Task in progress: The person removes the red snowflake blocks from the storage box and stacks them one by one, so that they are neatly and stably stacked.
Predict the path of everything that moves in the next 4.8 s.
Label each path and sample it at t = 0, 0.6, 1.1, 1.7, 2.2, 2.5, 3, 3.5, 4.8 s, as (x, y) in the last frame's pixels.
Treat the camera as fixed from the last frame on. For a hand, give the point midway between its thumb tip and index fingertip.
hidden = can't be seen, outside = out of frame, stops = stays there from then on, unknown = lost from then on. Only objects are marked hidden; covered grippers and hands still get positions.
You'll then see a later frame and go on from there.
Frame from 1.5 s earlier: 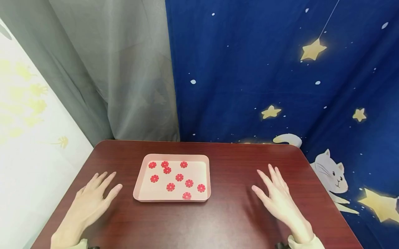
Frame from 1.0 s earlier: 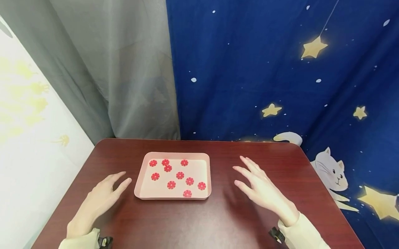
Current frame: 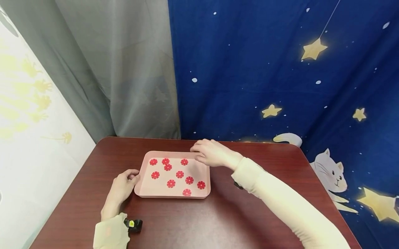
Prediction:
red snowflake block: (184, 162) (184, 162) (184, 163) (183, 165) (182, 165) (185, 157) (206, 149) (242, 163) (246, 172)
right hand: (189, 156) (176, 159) (179, 162) (182, 166) (182, 165) (185, 158) (206, 152) (240, 167) (248, 176)

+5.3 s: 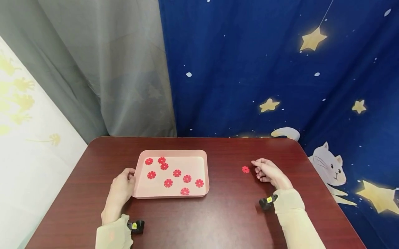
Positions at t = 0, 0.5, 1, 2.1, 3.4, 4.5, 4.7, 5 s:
red snowflake block: (177, 173) (177, 173) (177, 173) (175, 174) (173, 158) (244, 161) (246, 165) (247, 168)
right hand: (250, 164) (217, 154) (185, 160) (173, 174) (173, 159) (243, 162) (246, 166) (248, 168)

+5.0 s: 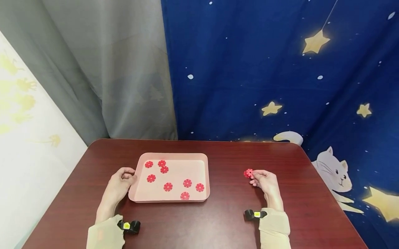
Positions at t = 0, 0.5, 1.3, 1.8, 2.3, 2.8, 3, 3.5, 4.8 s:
right hand: (250, 173) (249, 174) (250, 173) (245, 171) (247, 173) (246, 174) (246, 174) (248, 169) (183, 183)

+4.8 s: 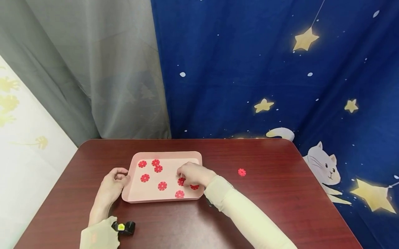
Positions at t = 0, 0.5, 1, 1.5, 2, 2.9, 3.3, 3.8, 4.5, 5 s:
red snowflake block: (181, 182) (181, 182) (184, 185) (188, 188) (188, 188) (212, 168) (239, 164) (245, 168) (243, 170) (242, 171)
right hand: (177, 181) (178, 184) (180, 176) (185, 185) (187, 191) (208, 171) (235, 166) (242, 170) (240, 172) (239, 172)

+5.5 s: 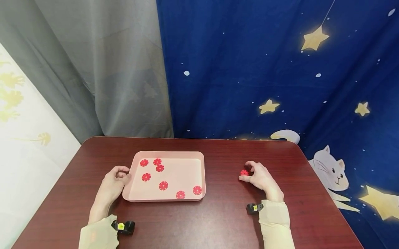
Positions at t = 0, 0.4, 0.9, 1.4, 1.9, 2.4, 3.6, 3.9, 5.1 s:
red snowflake block: (160, 168) (160, 168) (160, 168) (160, 168) (158, 169) (158, 170) (157, 173) (156, 174) (174, 154)
right hand: (239, 172) (233, 165) (192, 153) (157, 161) (156, 170) (156, 171) (155, 173) (154, 174) (172, 158)

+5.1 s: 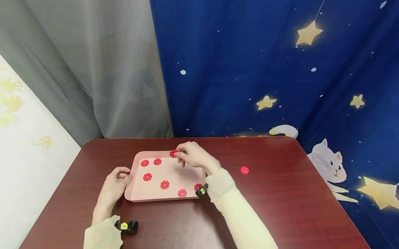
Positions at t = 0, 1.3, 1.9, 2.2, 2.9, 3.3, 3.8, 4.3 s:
red snowflake block: (173, 154) (249, 167) (246, 170) stops
right hand: (172, 157) (247, 170) (246, 173) (246, 174) (245, 170) (226, 161) (179, 165) (163, 183)

